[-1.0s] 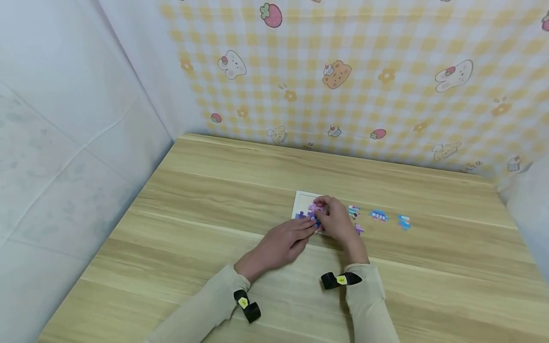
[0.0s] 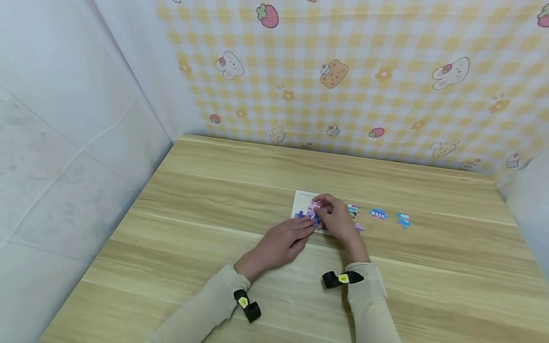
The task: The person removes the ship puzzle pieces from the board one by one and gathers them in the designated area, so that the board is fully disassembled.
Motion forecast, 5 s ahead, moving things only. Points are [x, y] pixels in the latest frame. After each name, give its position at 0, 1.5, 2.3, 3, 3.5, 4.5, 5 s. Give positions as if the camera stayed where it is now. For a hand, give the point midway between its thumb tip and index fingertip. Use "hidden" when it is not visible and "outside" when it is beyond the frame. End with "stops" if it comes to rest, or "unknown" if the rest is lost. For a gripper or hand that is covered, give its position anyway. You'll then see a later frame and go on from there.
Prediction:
pink pig puzzle piece: [313, 210] [385, 235] stops
right hand: [311, 205] [385, 230] [382, 230] [350, 215] [318, 209] stops

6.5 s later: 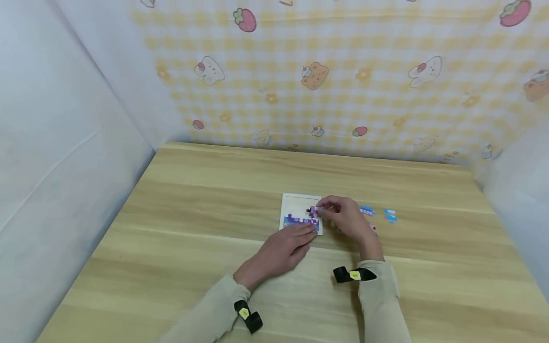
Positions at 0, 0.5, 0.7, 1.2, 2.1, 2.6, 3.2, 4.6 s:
pink and purple puzzle piece with dark tab: [314, 211] [337, 205] [355, 212] [393, 231] [393, 236] stops
left hand: [312, 242] [314, 242] [314, 241] [302, 243] [290, 244] [289, 243] [276, 223] [281, 221]
right hand: [315, 211] [339, 205] [360, 212] [397, 228] [396, 234] [403, 231] [342, 210] [284, 221]

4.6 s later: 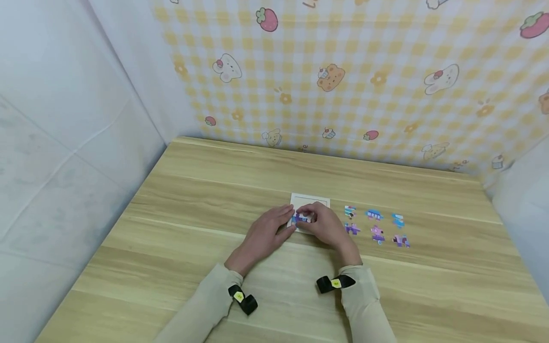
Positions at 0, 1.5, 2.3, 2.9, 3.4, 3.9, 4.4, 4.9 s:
blue corner puzzle piece with purple ship tip: [296, 219] [297, 218] [297, 219] [307, 222] [340, 237] [349, 246] stops
right hand: [294, 220] [294, 220] [296, 217] [308, 218] [340, 235] [350, 241] stops

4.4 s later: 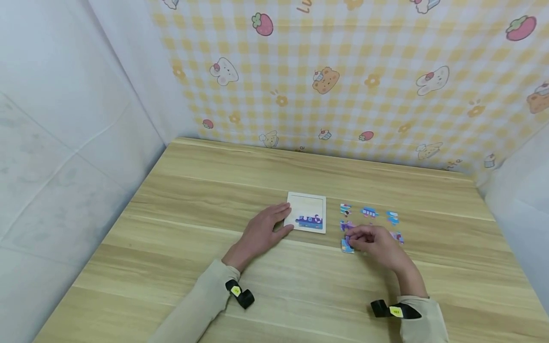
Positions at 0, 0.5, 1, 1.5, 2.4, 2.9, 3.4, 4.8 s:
right hand: [347, 242] [349, 242] [350, 243] [340, 233] [301, 221] [298, 224] [300, 222] [307, 220]

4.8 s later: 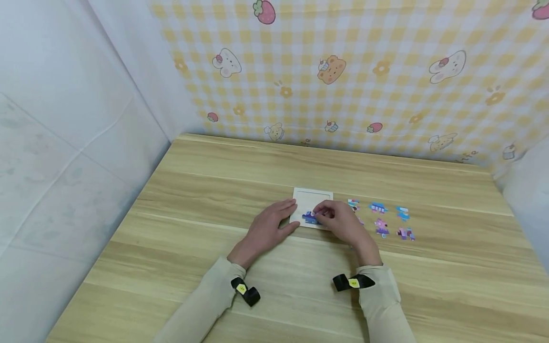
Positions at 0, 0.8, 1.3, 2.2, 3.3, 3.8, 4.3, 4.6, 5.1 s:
blue puzzle piece with ship windows: [311, 218] [310, 218] [325, 222] [364, 234] [383, 250] stops
right hand: [312, 216] [312, 216] [327, 221] [369, 234] [387, 246] stops

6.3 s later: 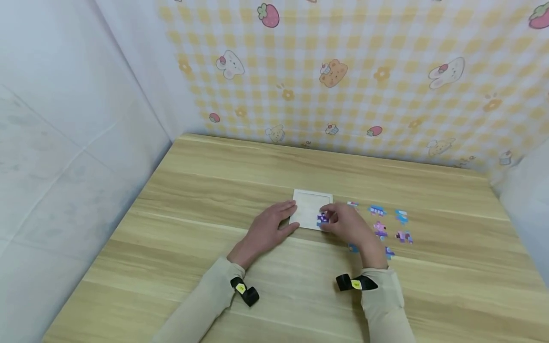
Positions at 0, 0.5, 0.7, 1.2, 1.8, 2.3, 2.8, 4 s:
corner puzzle piece with life ring: [323, 219] [322, 218] [322, 218] [323, 219] [323, 219] [322, 220] [327, 220] [403, 246]
right hand: [318, 221] [319, 219] [318, 219] [319, 220] [319, 219] [321, 217] [325, 216] [406, 243]

